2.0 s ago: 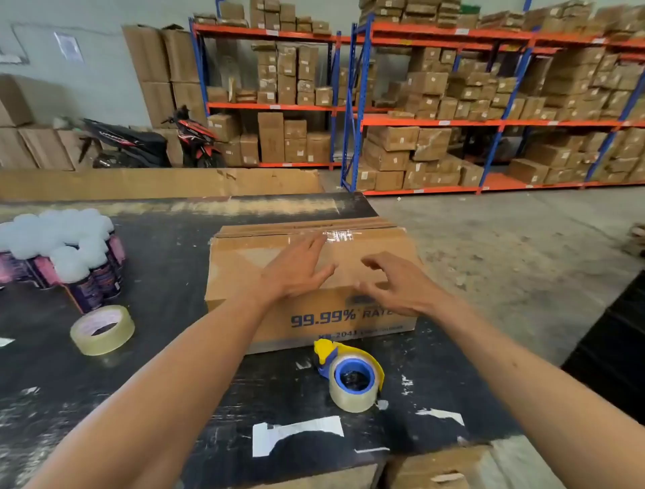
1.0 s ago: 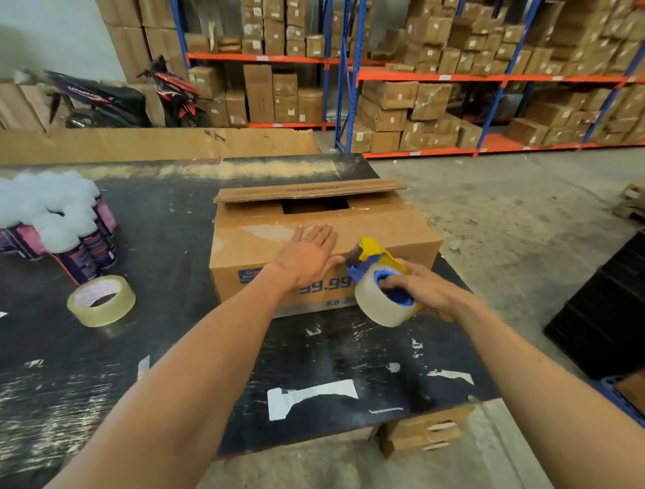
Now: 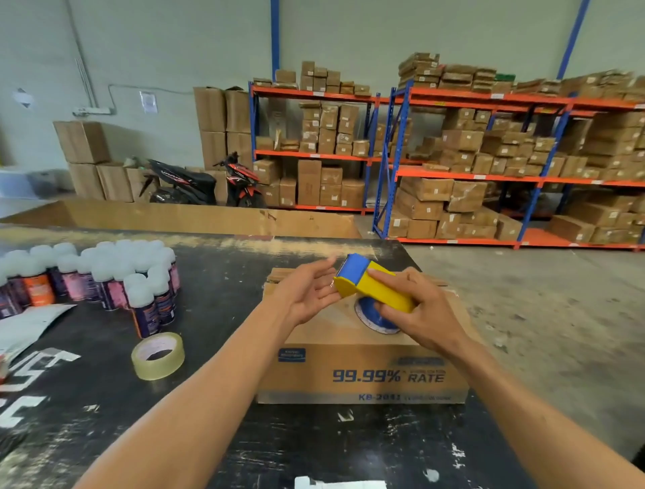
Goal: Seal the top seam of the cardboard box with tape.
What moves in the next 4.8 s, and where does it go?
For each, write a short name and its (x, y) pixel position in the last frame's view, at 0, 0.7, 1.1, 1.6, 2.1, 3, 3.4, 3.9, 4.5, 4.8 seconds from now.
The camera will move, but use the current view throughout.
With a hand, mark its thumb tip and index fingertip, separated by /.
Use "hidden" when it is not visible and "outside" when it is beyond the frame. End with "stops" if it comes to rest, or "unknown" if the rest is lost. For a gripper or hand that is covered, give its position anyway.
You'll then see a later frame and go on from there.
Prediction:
yellow and blue tape dispenser: (375, 292) (344, 254) (330, 270) (324, 275) (321, 273) (358, 276) (358, 276) (408, 280) (418, 280) (459, 280)
left hand: (339, 262)/(341, 270) (267, 264)/(271, 257) (270, 279)/(255, 276) (265, 292)/(240, 288) (286, 296)/(272, 284) (338, 312)/(313, 284) (336, 312)/(319, 286) (338, 312)/(324, 285) (385, 313)/(365, 287) (385, 313)/(365, 288)
right hand: (380, 305)/(373, 267) (333, 261)/(324, 244) (318, 276)/(307, 266) (311, 279)/(300, 271) (309, 280)/(296, 273) (349, 285)/(335, 277) (348, 284)/(337, 276) (395, 289)/(380, 279) (401, 286)/(381, 278) (442, 285)/(424, 275)

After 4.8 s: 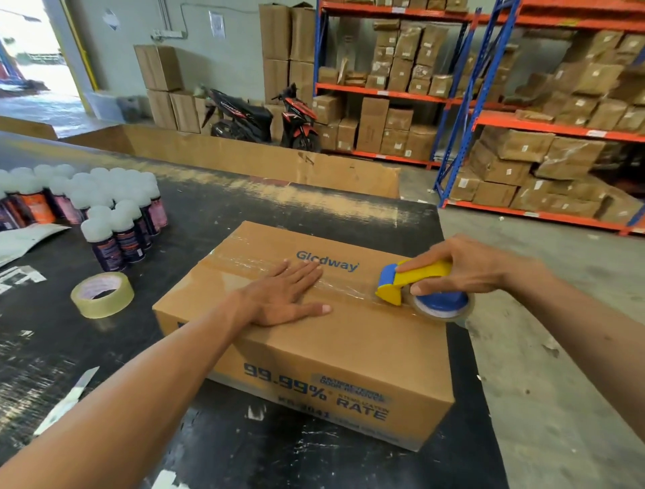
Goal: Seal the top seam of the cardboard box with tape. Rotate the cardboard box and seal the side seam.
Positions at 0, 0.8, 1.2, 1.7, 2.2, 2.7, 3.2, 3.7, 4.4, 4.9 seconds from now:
brown Glodway cardboard box: (312, 325) (312, 325) (312, 325) (312, 325) (312, 325) (304, 314) (303, 315) (291, 319) (276, 325) (276, 325)
yellow and blue tape dispenser: (425, 287) (427, 289) (503, 317) (523, 328) (483, 347) (516, 326) (364, 296) (322, 311) (305, 354) (248, 365)
left hand: (327, 306)/(323, 265) (400, 334)/(374, 274) (402, 336)/(377, 276) (459, 364)/(435, 297) (458, 366)/(444, 303) (439, 312)/(417, 280) (337, 361)/(341, 290) (308, 378)/(325, 308) (225, 254)/(278, 300) (229, 318)/(245, 301)
right hand: (412, 286)/(396, 265) (413, 289)/(397, 268) (493, 318)/(472, 292) (514, 332)/(494, 302) (473, 361)/(452, 338) (495, 324)/(486, 297) (351, 286)/(353, 260) (310, 292)/(324, 264) (293, 378)/(305, 315) (238, 393)/(249, 327)

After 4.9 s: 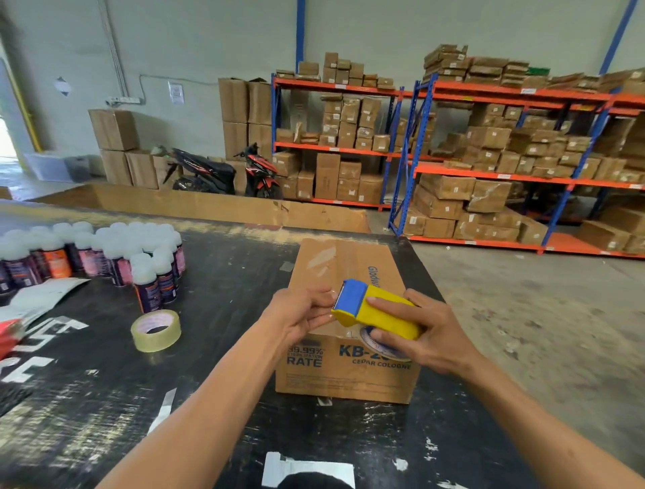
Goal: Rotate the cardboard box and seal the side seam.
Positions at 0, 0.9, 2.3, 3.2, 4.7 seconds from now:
yellow and blue tape dispenser: (376, 316) (361, 330) (376, 330) (400, 333) (453, 337)
left hand: (335, 304)/(337, 294) (288, 320)/(279, 305) (320, 334)/(317, 307) (355, 341)/(357, 306) (392, 344)/(388, 306)
right hand: (374, 332)/(370, 295) (358, 346)/(340, 320) (378, 347)/(356, 323) (407, 350)/(380, 327) (468, 359)/(439, 330)

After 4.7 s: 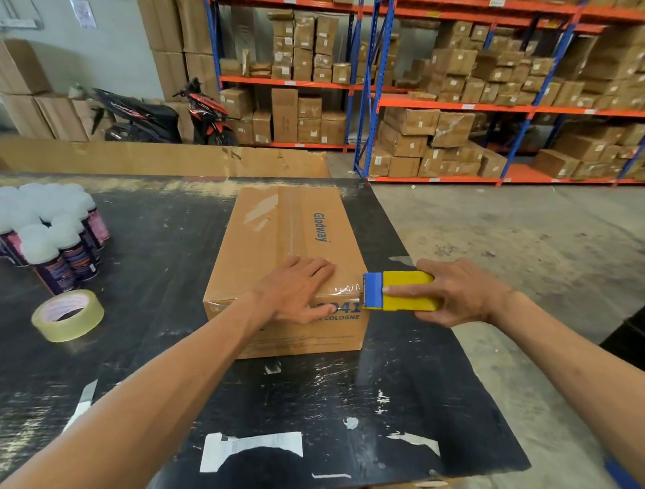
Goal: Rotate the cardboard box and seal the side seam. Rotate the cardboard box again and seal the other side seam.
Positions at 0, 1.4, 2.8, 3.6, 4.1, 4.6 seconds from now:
brown Glodway cardboard box: (288, 272) (288, 272) (281, 268) (272, 275) (237, 270) (294, 264)
yellow and blue tape dispenser: (401, 291) (455, 293) (389, 240) (379, 249) (382, 246) (366, 243)
left hand: (337, 305)/(334, 262) (346, 296)/(348, 263) (348, 290)/(335, 261) (256, 304)/(259, 254) (365, 280)/(318, 245) (293, 297)/(305, 258)
right hand: (417, 314)/(386, 286) (466, 316)/(440, 289) (384, 257)/(378, 234) (369, 247)/(368, 223) (373, 242)/(377, 220) (357, 235)/(362, 216)

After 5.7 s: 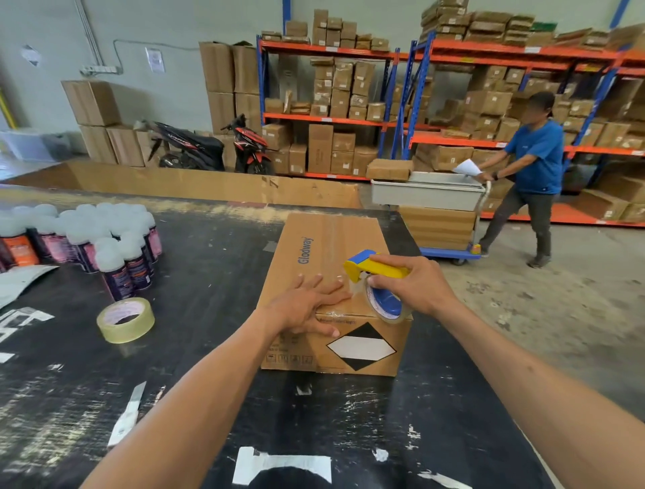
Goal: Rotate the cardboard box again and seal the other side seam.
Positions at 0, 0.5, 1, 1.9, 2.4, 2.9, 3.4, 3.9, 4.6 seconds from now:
yellow and blue tape dispenser: (379, 281) (374, 258) (349, 273) (335, 309) (324, 311) (325, 308) (325, 306) (385, 311) (395, 315)
left hand: (339, 330)/(350, 289) (312, 239)/(333, 266) (322, 264)/(322, 264) (266, 291)/(266, 293) (261, 300)/(261, 301) (273, 298)/(261, 259) (299, 306)/(302, 280) (301, 310)/(304, 281) (345, 320)/(351, 289)
right hand: (370, 276)/(374, 254) (373, 276)/(371, 243) (352, 291)/(344, 257) (341, 321)/(326, 296) (329, 322)/(313, 298) (328, 321)/(313, 297) (329, 319)/(312, 297) (391, 327)/(367, 302) (400, 328)/(373, 305)

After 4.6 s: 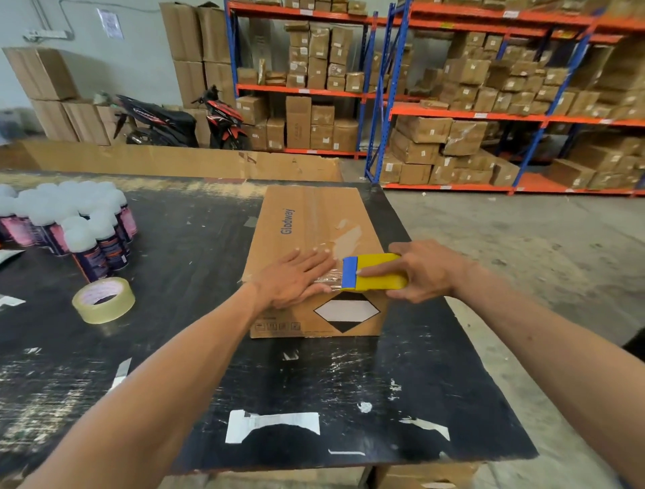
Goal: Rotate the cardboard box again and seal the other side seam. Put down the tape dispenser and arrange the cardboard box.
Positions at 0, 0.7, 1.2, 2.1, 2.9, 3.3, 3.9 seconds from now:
brown Glodway cardboard box: (314, 262) (314, 262) (314, 262) (314, 262) (289, 253) (288, 253) (278, 252)
yellow and blue tape dispenser: (375, 273) (415, 273) (440, 274) (422, 290) (405, 320) stops
left hand: (328, 286)/(334, 256) (363, 281)/(366, 255) (361, 283)/(365, 256) (383, 272)/(359, 246) (358, 281)/(342, 247) (349, 284)/(337, 249) (272, 298)/(264, 241)
right hand: (381, 289)/(354, 268) (422, 294)/(394, 273) (449, 303)/(418, 277) (415, 291)/(407, 271) (409, 309)/(423, 322) (381, 274)/(395, 241) (314, 260)/(311, 234)

